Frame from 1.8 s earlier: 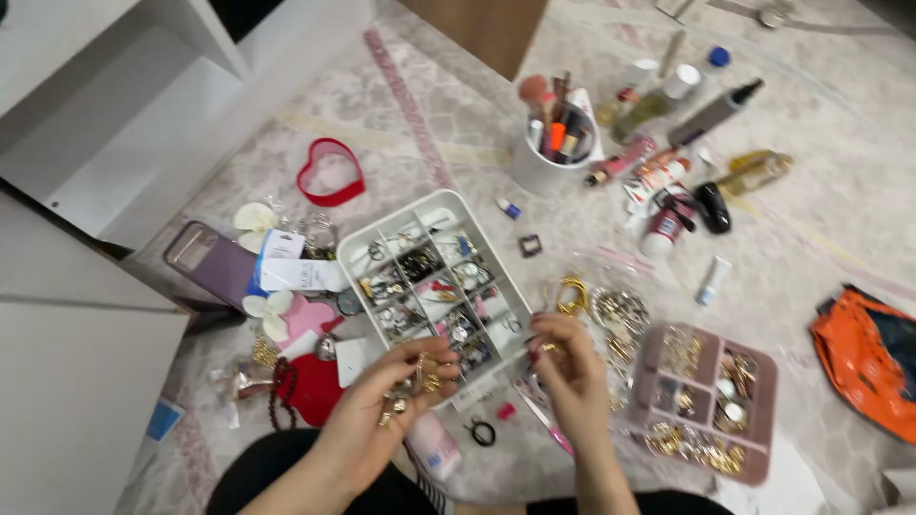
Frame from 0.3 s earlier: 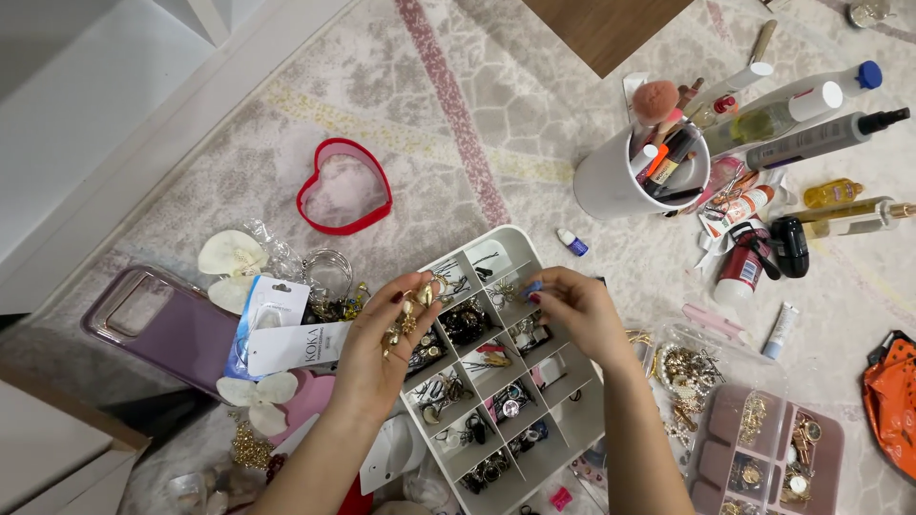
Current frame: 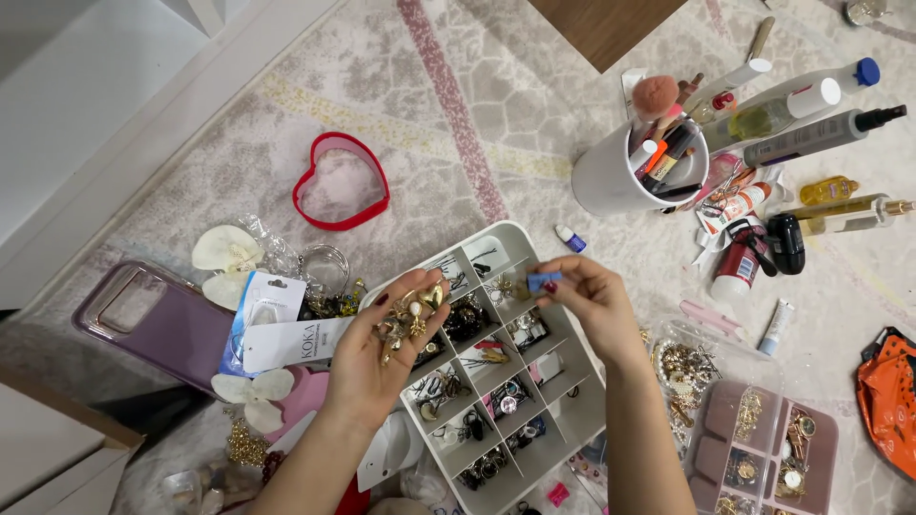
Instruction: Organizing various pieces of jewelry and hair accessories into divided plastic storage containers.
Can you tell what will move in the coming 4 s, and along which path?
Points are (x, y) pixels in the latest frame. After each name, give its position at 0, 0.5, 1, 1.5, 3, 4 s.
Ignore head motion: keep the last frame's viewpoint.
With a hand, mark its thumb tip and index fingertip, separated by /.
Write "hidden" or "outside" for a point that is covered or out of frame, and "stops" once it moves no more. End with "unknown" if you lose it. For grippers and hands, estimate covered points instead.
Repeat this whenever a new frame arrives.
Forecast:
handful of gold and silver earrings: (408, 320) (408, 313) (427, 320) (437, 329) (408, 370) (402, 350)
small blue clip: (542, 282) (470, 247) stops
chunky gold earring: (434, 296) (432, 290) (456, 298) (483, 305) (762, 490) hidden
left hand: (385, 301)/(422, 276) (372, 294)/(416, 266) (378, 294)/(439, 271) (391, 303)/(447, 283) (409, 348)/(433, 326) (375, 324)/(421, 297)
right hand: (551, 283)/(542, 271) (535, 291)/(531, 289) (531, 297)/(527, 297) (495, 312)/(495, 304) (754, 498)/(755, 485) (494, 288)/(497, 293)

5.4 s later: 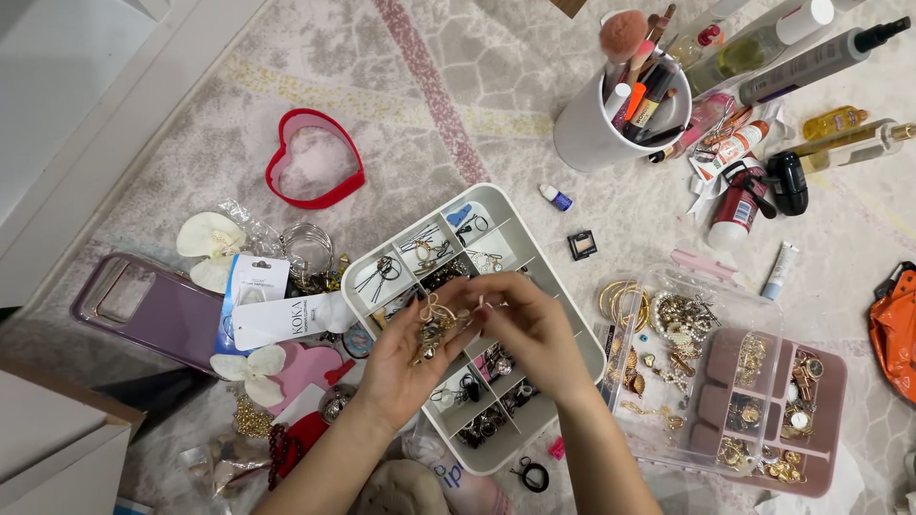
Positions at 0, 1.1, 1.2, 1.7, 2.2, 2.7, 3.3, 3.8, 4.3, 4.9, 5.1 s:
handful of gold and silver earrings: (434, 329) (462, 371) (463, 370) (443, 344) (418, 327) (412, 321) (417, 320) (430, 325) (434, 341) (433, 348) (426, 357)
small thin gold earring: (481, 303) (657, 363) (746, 409) hidden hidden hidden hidden hidden hidden hidden hidden
left hand: (413, 304)/(451, 292) (461, 348)/(496, 343) (465, 342)/(497, 340) (437, 318)/(469, 310) (408, 311)/(431, 279) (398, 305)/(429, 274) (398, 303)/(434, 262) (411, 305)/(443, 271) (412, 306)/(449, 291) (413, 306)/(458, 287) (412, 307)/(460, 290)
right hand: (487, 314)/(473, 285) (652, 382)/(656, 365) (745, 423)/(738, 408) (788, 460)/(783, 447) (529, 281)/(525, 269) (504, 270)/(498, 272) (507, 261)/(505, 251) (533, 274)/(511, 275) (450, 328)/(441, 313) (449, 331)/(442, 312) (443, 350)/(426, 333)

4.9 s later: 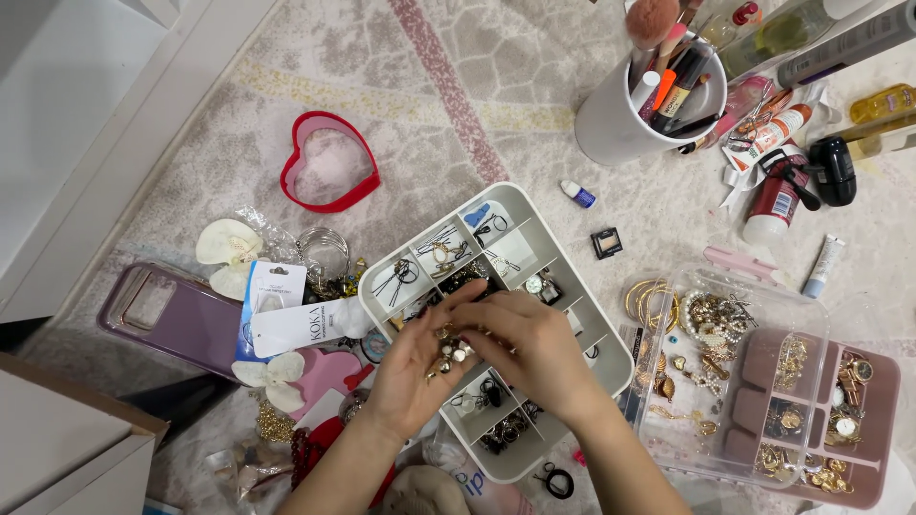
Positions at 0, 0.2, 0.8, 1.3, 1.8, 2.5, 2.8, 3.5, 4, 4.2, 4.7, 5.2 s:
handful of gold and silver earrings: (451, 352) (444, 362) (465, 355) (426, 330) (425, 358) (443, 360) (458, 363) (461, 374) (331, 322) (328, 319) (327, 319) (338, 322)
white divided organizer tray: (495, 332) (495, 332) (495, 332) (495, 332) (495, 332) (495, 332) (495, 332) (495, 332) (500, 331) (502, 318) (495, 291) (500, 302)
gold hoop earrings: hidden hidden (551, 354) (736, 447) (797, 456) hidden hidden hidden hidden hidden hidden hidden
left hand: (429, 310)/(475, 289) (428, 310)/(477, 292) (447, 313)/(496, 305) (417, 286)/(449, 281) (388, 314)/(452, 308) (417, 323)/(473, 292) (430, 326)/(495, 301) (460, 355)/(485, 324) (320, 314)/(332, 268) (316, 311)/(327, 267) (310, 309)/(328, 263) (301, 311)/(339, 257)
right hand: (466, 336)/(458, 317) (461, 356)/(443, 338) (588, 324)/(547, 325) (757, 458)/(724, 455) (814, 469)/(803, 435) (471, 361)/(467, 338) (492, 364)/(498, 339) (502, 404)/(496, 389) (504, 280)/(494, 258) (500, 268)/(487, 246) (501, 282)/(493, 267) (454, 354)/(445, 335)

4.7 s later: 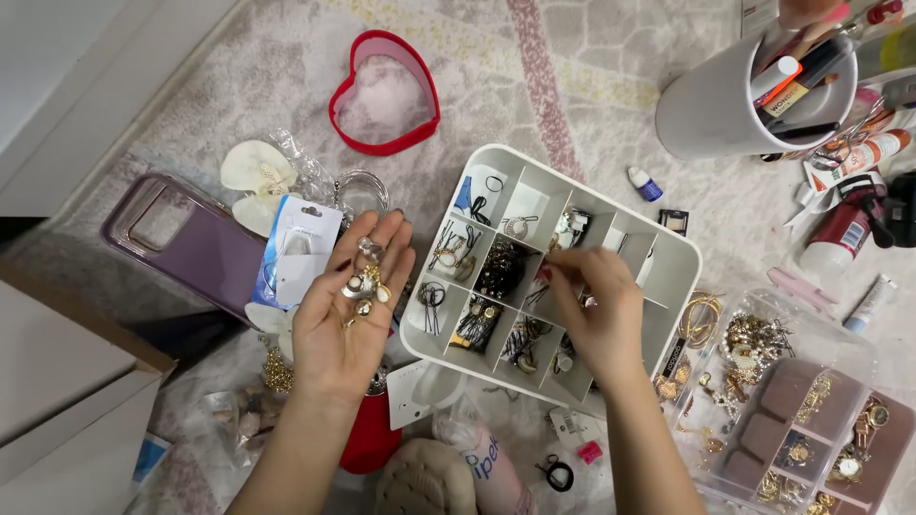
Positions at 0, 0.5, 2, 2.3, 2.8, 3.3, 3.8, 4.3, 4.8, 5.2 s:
handful of gold and silver earrings: (365, 282) (382, 289) (376, 296) (378, 296) (380, 296) (381, 295) (396, 300) (383, 301) (378, 301) (377, 305)
black and gold beaded bracelet: (501, 269) (501, 269) (501, 269) (504, 294) (570, 296) (581, 293) (784, 353) outside (873, 382) (840, 374)
left hand: (349, 268)/(373, 219) (345, 272)/(392, 215) (345, 273)/(393, 226) (347, 274)/(393, 229) (348, 274)/(395, 227) (350, 273)/(394, 227) (372, 278)/(415, 236) (358, 271)/(389, 231) (351, 266)/(384, 236) (350, 269)/(383, 235)
right hand: (555, 274)/(552, 256) (482, 338)/(476, 316) (485, 333)/(507, 288) (490, 339)/(504, 306) (607, 298)/(590, 287) (625, 299)/(618, 290) (866, 418)/(858, 369) outside (909, 395)/outside outside

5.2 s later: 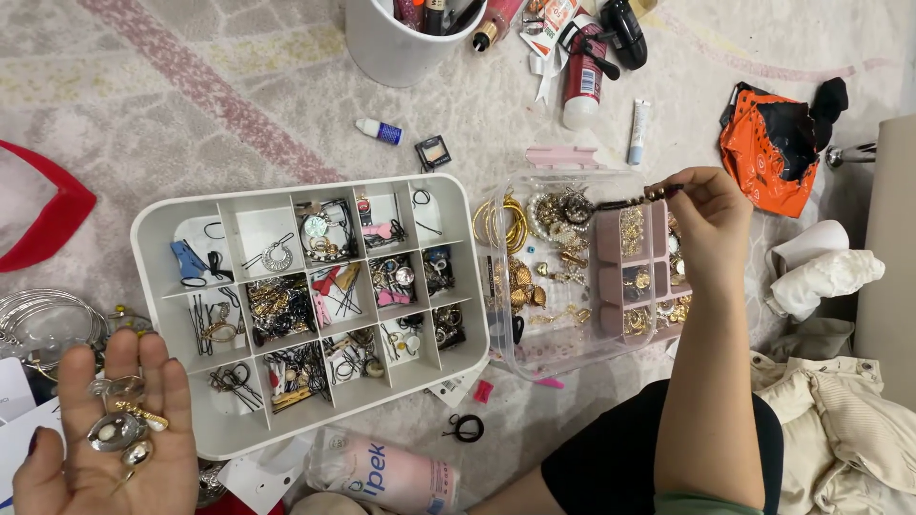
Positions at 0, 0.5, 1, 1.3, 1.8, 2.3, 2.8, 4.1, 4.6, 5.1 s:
handful of gold and silver earrings: (124, 426) (138, 412) (119, 437) (102, 436) (101, 428) (97, 433) (103, 437) (161, 412) (171, 411) (173, 412)
black and gold beaded bracelet: (618, 203) (556, 216) stops
gold rhinestone hair clip: hidden hidden hidden hidden (288, 295) (297, 288) (268, 311) hidden hidden hidden
left hand: (39, 421)/(84, 350) (59, 419)/(102, 338) (50, 440)/(97, 355) (35, 440)/(83, 355) (35, 435)/(87, 349) (33, 436)/(82, 350) (41, 442)/(88, 358) (97, 413)/(143, 337) (112, 411)/(162, 336) (116, 408)/(166, 336)
right hand: (670, 192)/(674, 180) (625, 199)/(629, 195) (270, 338)/(253, 324) (286, 323)/(267, 318) (324, 293)/(304, 281) (327, 287)/(312, 273) (298, 309)/(283, 298) (307, 326)/(314, 324) (300, 326)/(293, 334) (313, 326)/(288, 328)

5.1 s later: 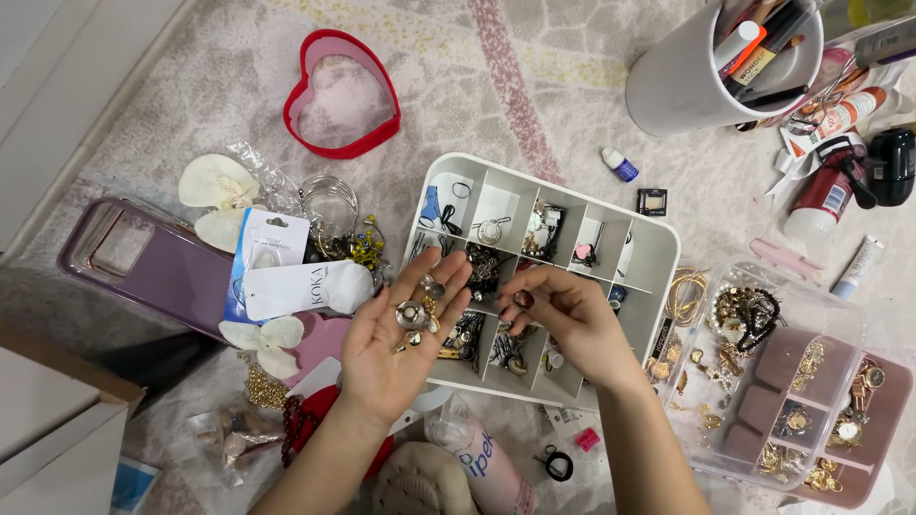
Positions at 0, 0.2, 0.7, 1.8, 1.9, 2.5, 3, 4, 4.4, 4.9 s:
handful of gold and silver earrings: (417, 313) (420, 318) (411, 312) (397, 309) stops
tangled bunch of gold and silver chains: (484, 270) (484, 270) (484, 270) (484, 270) (484, 270) (484, 270) (471, 268) (570, 276) (564, 266) (566, 238)
left hand: (386, 289)/(435, 252) (390, 294)/(438, 257) (382, 288)/(430, 254) (364, 284)/(411, 245) stops
right hand: (525, 302)/(506, 293) (523, 303)/(509, 282) (529, 272)/(512, 243) (490, 280)/(491, 274) (489, 287)/(487, 274) (518, 285)/(515, 267) (489, 279)/(502, 275) (621, 308)/(605, 295) (606, 293)/(590, 279) (616, 262)/(597, 233)

